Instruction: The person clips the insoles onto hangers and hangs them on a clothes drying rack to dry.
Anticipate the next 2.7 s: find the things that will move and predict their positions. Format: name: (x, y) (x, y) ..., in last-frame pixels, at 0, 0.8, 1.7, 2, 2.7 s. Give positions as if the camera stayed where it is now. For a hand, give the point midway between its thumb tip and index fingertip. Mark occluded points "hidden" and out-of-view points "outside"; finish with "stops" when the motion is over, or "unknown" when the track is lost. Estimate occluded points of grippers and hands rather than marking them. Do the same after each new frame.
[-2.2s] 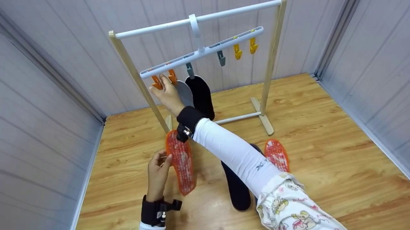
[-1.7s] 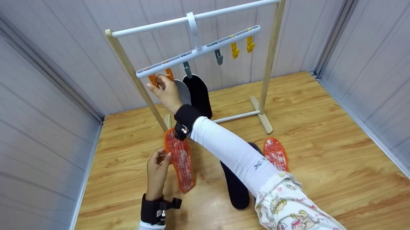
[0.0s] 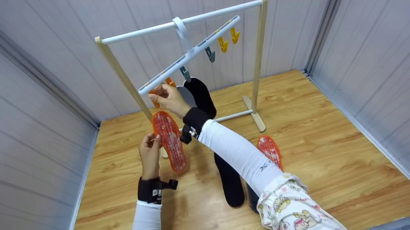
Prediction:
left hand: (157, 133) (157, 128) (159, 124) stops

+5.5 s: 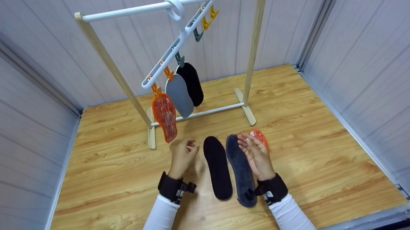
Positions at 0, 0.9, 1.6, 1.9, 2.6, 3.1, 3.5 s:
black insole: (218, 167) (219, 168) (220, 165) (218, 166) (218, 160) (218, 154) (220, 151)
left hand: (195, 142) (206, 148) (210, 147) (209, 146) (205, 140) (205, 138) (207, 136)
right hand: (243, 135) (246, 139) (245, 138) (243, 140) (236, 111) (225, 78) (213, 58)

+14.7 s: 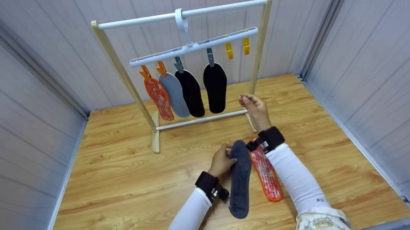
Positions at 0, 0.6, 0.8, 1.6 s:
dark gray insole: (240, 178) (238, 181) (237, 180) (234, 172)
left hand: (232, 152) (229, 153) (227, 153) (223, 147)
right hand: (240, 95) (237, 67) (234, 61) (230, 49)

